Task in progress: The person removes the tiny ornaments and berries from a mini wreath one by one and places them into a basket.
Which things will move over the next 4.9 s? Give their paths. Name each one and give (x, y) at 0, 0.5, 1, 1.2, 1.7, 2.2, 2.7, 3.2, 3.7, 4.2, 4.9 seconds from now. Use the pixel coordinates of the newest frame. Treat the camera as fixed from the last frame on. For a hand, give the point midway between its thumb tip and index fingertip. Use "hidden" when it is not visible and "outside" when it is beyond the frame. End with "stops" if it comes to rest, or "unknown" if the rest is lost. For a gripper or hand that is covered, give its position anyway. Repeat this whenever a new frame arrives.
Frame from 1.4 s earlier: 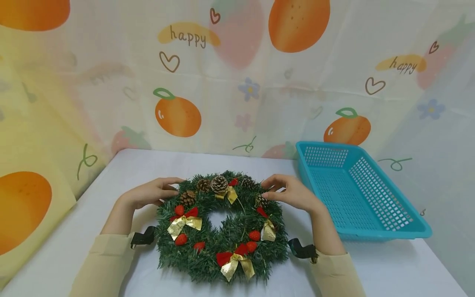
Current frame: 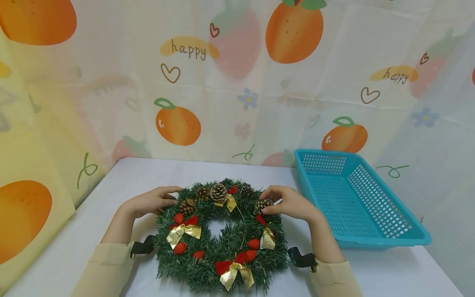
small white-tipped pine cone: (263, 206) (265, 205) (269, 201) (271, 198) (277, 194) (287, 186) (302, 179) (313, 173) (330, 170) (336, 170) (339, 176)
right hand: (256, 205) (257, 203) (260, 199) (262, 197) (270, 191) (283, 183) (298, 176) (311, 170) (328, 166) (335, 168) (340, 172)

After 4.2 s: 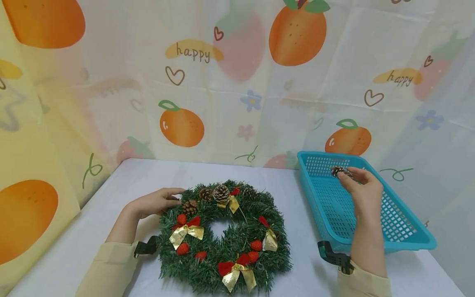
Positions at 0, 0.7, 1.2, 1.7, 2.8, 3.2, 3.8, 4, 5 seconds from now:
small white-tipped pine cone: (338, 172) (342, 178) (330, 199) stops
right hand: (338, 170) (343, 174) (344, 176) (344, 174) (334, 169) (312, 167) (286, 169) (279, 167) (251, 175)

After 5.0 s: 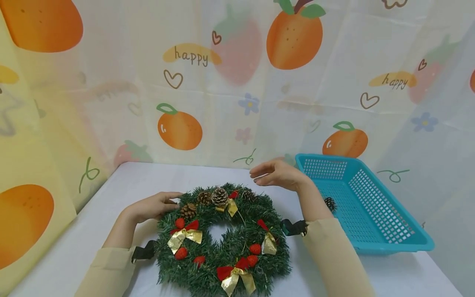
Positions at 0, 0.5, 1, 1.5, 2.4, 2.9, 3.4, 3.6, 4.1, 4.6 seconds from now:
small dark pine cone: (248, 196) (248, 196) (247, 195) (248, 195) (249, 194) (252, 190) (257, 183) (260, 179) (271, 171) (288, 164)
right hand: (250, 177) (248, 185) (244, 190) (243, 193) (245, 190) (249, 186) (253, 179) (257, 176) (268, 168) (285, 161)

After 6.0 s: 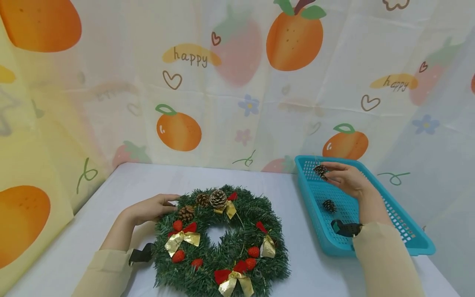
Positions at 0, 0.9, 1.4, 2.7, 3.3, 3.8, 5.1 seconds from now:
small dark pine cone: (321, 171) (320, 181) (318, 199) stops
right hand: (319, 168) (314, 177) (316, 177) (316, 168) (313, 157) (301, 152) (233, 154)

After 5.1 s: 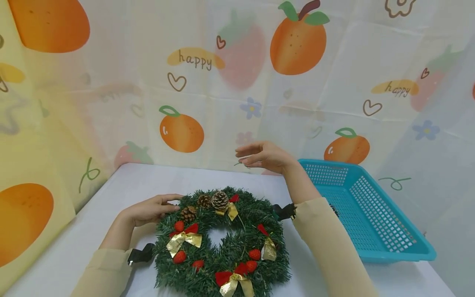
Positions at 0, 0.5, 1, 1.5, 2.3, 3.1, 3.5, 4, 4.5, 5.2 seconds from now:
round white-tipped pine cone: (220, 200) (220, 200) (220, 200) (219, 201) (220, 201) (221, 198) (223, 194) (226, 189) (234, 185) (251, 181)
right hand: (236, 156) (218, 173) (214, 189) (214, 195) (214, 197) (216, 194) (218, 191) (222, 184) (231, 180) (248, 178)

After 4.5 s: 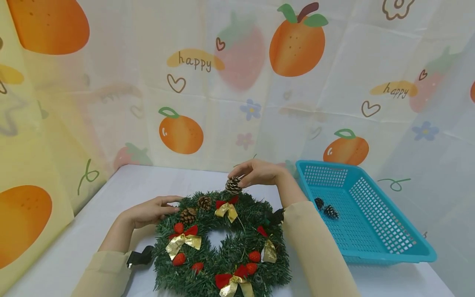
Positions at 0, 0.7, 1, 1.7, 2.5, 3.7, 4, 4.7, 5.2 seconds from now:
round white-tipped pine cone: (234, 186) (251, 182) (258, 181) (273, 178) (292, 173) (316, 177) (318, 178) (314, 180) (320, 192)
right hand: (230, 181) (247, 179) (254, 178) (267, 176) (288, 170) (314, 172) (314, 172) stops

